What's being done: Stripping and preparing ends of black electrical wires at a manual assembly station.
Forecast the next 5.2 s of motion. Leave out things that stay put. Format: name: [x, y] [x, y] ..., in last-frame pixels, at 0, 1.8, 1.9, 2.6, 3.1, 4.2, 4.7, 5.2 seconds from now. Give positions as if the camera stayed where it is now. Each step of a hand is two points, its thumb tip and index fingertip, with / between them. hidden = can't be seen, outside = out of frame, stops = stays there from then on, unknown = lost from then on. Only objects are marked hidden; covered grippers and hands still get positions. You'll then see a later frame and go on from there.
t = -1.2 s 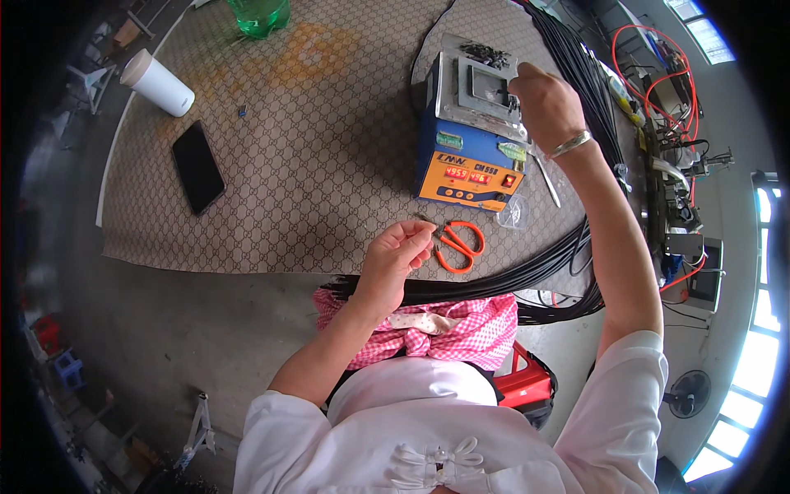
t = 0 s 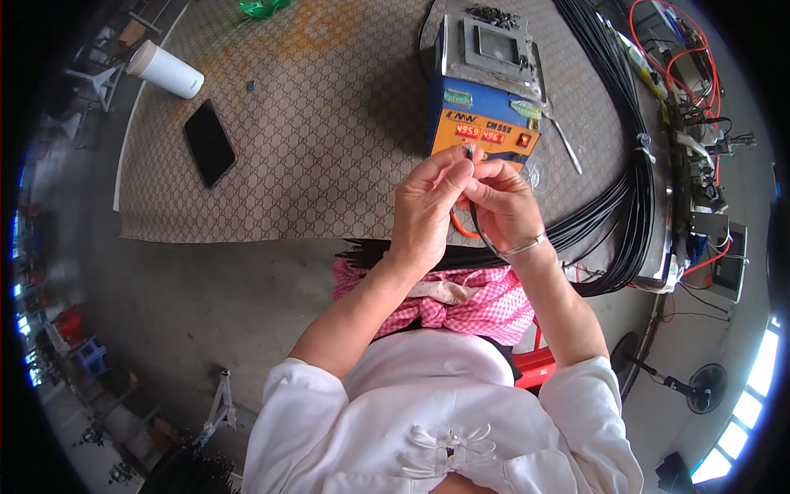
orange-handled scissors: [462, 222] [491, 221] [491, 221] [491, 218] [463, 221] [472, 201] stops
single black wire: [479, 230] [444, 265] [444, 265] [444, 263] [457, 258] [478, 283] [506, 311] [609, 249]
left hand: [460, 164]/[471, 154] [443, 199]/[449, 199] [443, 199]/[449, 199] [440, 202]/[448, 198] [442, 203]/[445, 193] [444, 204]/[465, 208] [450, 221]/[469, 218] [471, 254]/[480, 251]
right hand: [472, 180]/[476, 172] [471, 229]/[468, 215] [471, 229]/[468, 215] [469, 222]/[468, 223] [472, 212]/[460, 188] [461, 242]/[464, 240] [499, 294]/[502, 292] [581, 276]/[581, 271]

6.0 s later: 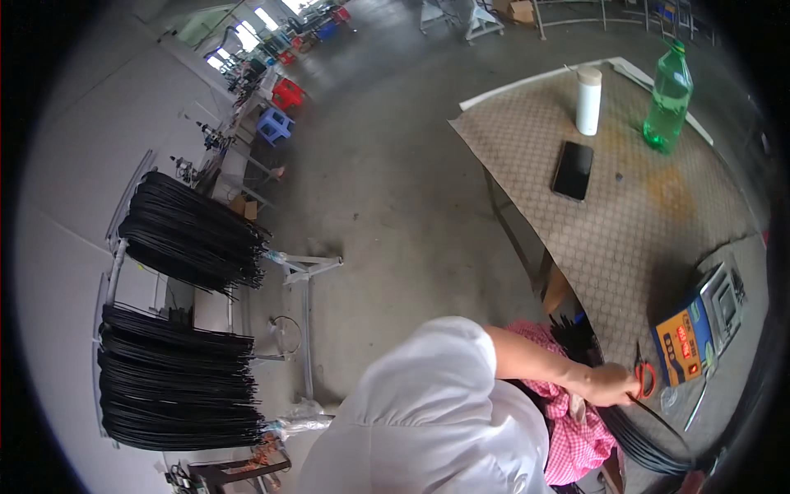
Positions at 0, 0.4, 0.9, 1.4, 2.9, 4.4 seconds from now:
single black wire: [660, 421] [629, 420] [607, 400] [622, 410] [612, 431] [617, 433]
left hand: [624, 407]/[629, 397] [616, 414]/[617, 406] [589, 370]/[585, 370] [620, 394]/[612, 388] [640, 381]/[637, 386] [637, 390]/[639, 389]

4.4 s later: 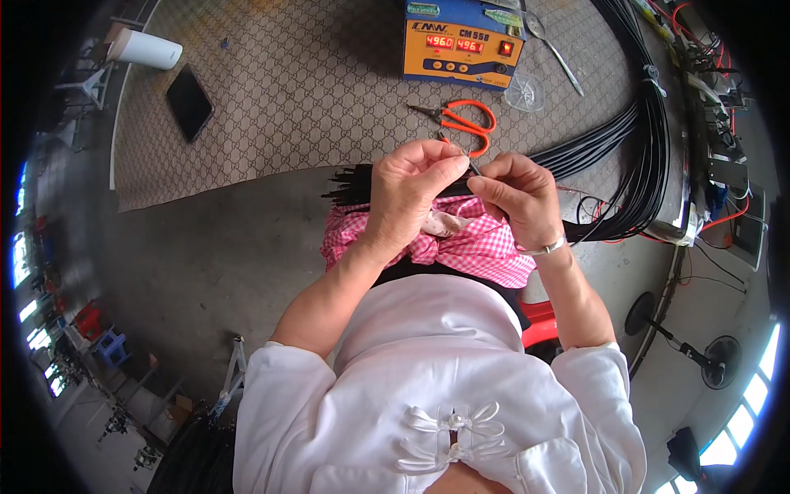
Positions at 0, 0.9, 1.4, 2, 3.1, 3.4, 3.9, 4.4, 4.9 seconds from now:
single black wire: [502, 216] [501, 222] [500, 222] [500, 221] [499, 221] [498, 218] [498, 219] [504, 228] [509, 234]
left hand: [457, 160]/[460, 153] [445, 142]/[459, 152] [444, 145]/[457, 152] [443, 149]/[456, 154] [446, 147]/[462, 162] [447, 147]/[463, 158] [442, 143]/[459, 157] [463, 142]/[476, 152] [485, 151]/[485, 154]
right hand: [478, 180]/[483, 179] [476, 179]/[478, 176] [473, 179]/[476, 178] [475, 178]/[473, 176] [493, 169]/[473, 178] [495, 167]/[473, 176] [491, 167]/[474, 177] [502, 156]/[488, 162] [501, 149]/[500, 168]

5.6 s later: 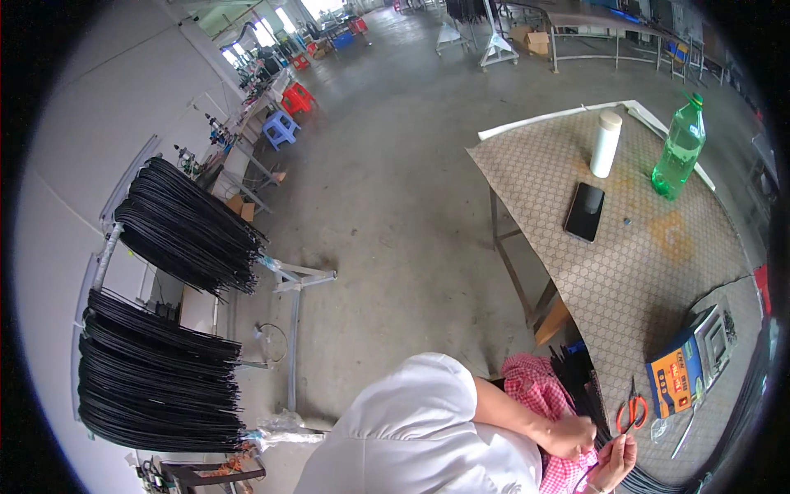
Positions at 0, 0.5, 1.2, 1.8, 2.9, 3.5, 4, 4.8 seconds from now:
single black wire: [590, 468] [586, 472] [582, 438] [578, 436] [577, 439] [572, 437] hidden hidden
left hand: [577, 455]/[589, 445] [544, 480]/[558, 470] [555, 473]/[573, 463] [565, 465]/[571, 462] [559, 436]/[566, 428] [578, 289]/[573, 285] [578, 278]/[580, 274] [563, 258]/[562, 251]
right hand: [624, 435]/[616, 444] [629, 430]/[619, 445] [584, 428]/[586, 425] [579, 427]/[583, 424] stops

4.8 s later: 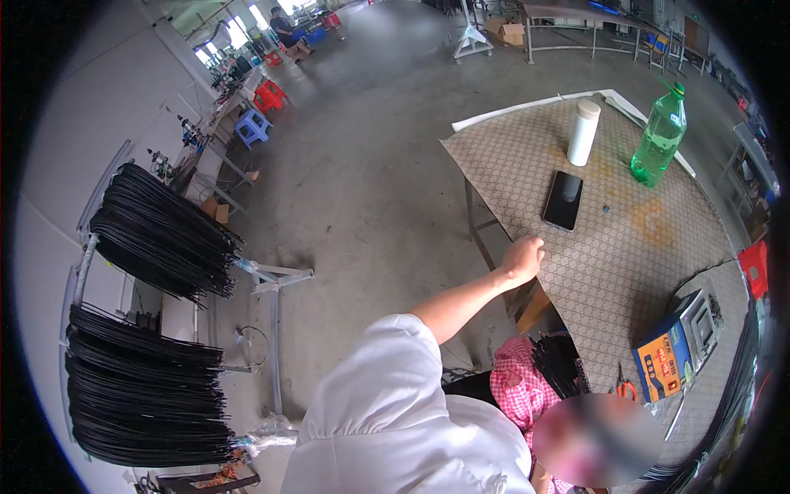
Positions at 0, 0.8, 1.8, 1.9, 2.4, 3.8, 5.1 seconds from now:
left hand: [540, 249]/[538, 241] [515, 192]/[512, 195] [514, 205]/[514, 205] [515, 206]/[517, 204] [508, 202]/[512, 197] [523, 221]/[522, 223] [524, 220]/[521, 224]

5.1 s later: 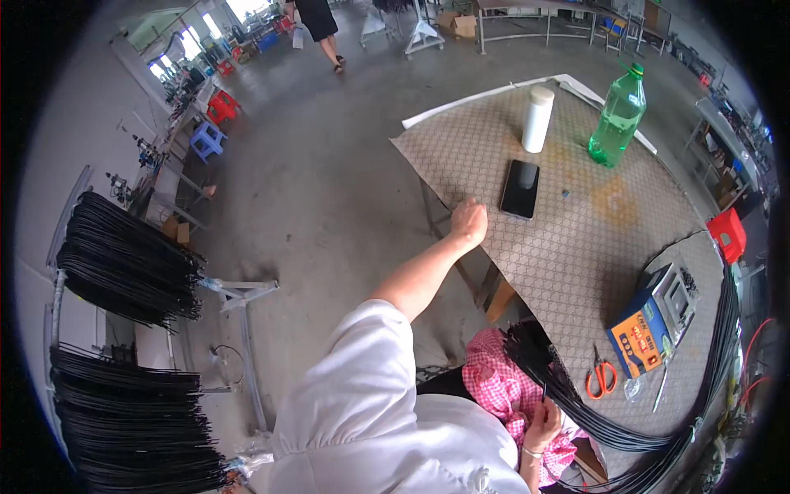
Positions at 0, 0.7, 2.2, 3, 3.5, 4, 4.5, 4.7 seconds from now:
left hand: [482, 212]/[480, 216] [508, 281]/[505, 278] [529, 406]/[530, 404] [532, 408]/[535, 403] [544, 389]/[550, 390] [541, 377]/[539, 379] [537, 370]/[534, 373] [537, 370]/[534, 373]
right hand: [542, 406]/[548, 401] [542, 407]/[547, 402] [543, 408]/[549, 402] [543, 410]/[550, 404] [546, 401]/[549, 399] [560, 371]/[564, 362] [578, 247]/[576, 237] [568, 225]/[563, 215]

